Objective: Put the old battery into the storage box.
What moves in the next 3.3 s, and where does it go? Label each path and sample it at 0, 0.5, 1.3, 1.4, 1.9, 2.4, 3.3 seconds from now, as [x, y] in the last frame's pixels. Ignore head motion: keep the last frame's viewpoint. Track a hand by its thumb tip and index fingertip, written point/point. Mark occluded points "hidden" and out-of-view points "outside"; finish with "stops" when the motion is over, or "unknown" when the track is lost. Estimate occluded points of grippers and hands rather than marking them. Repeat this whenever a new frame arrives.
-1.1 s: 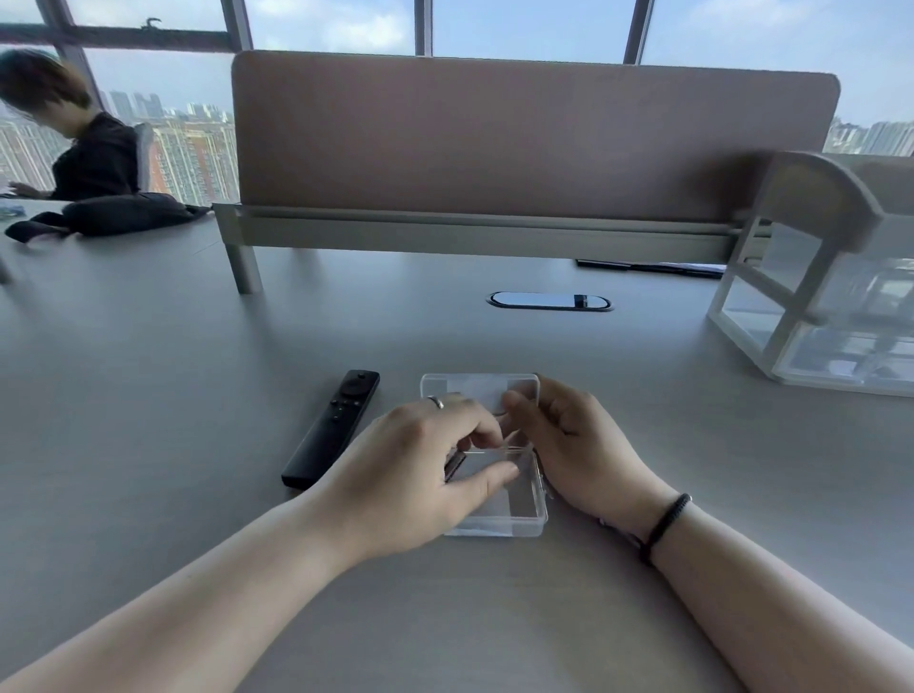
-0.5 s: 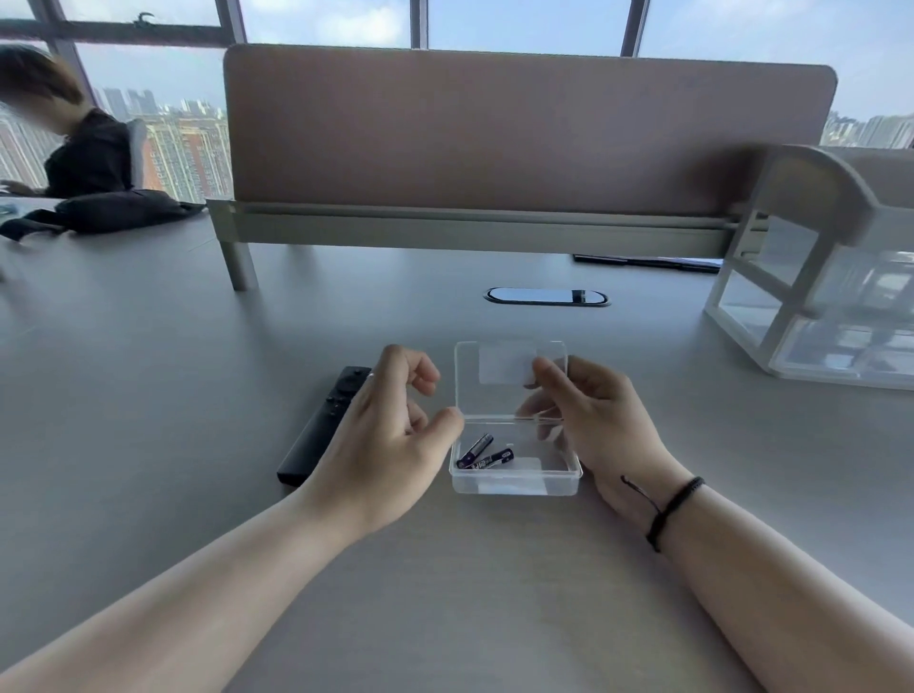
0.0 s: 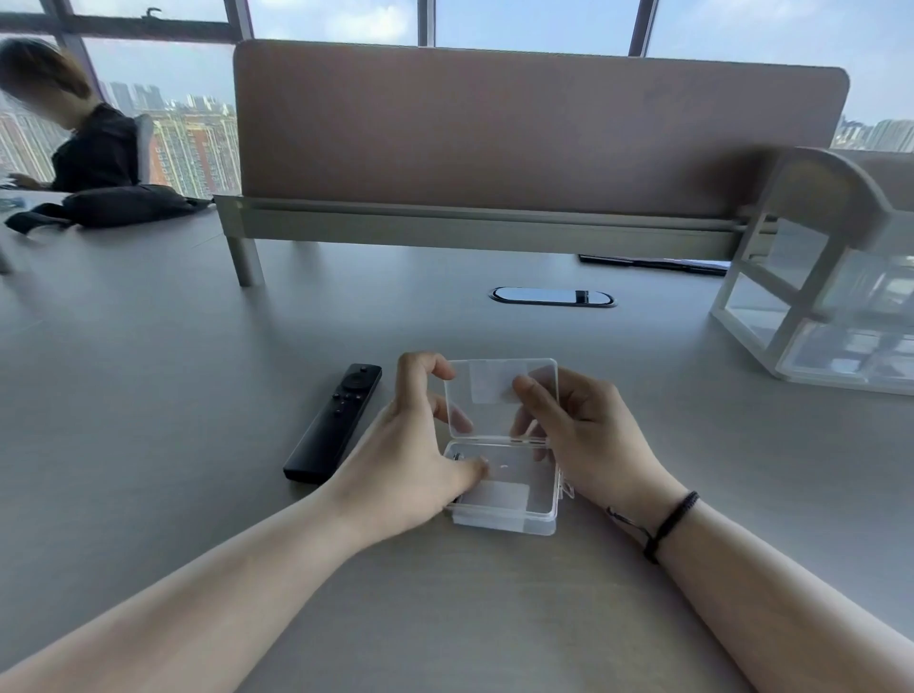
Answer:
clear plastic hinged storage box: [501, 454] [520, 443] [491, 436] [492, 436] [493, 435] [517, 396] [524, 389]
black remote control: [333, 421] [333, 421] [333, 421] [333, 421] [333, 421] [349, 426] [378, 435]
left hand: [494, 465]/[451, 382] [523, 528]/[467, 323] [488, 467]/[478, 424] [489, 466]/[477, 427] [491, 463]/[480, 424] [456, 399]/[424, 366] [404, 407]/[372, 376]
right hand: [518, 376]/[509, 405] [528, 375]/[528, 391] [495, 443]/[487, 423] [496, 444]/[488, 426] [487, 464]/[486, 429] [530, 415]/[510, 380] [536, 411]/[522, 377]

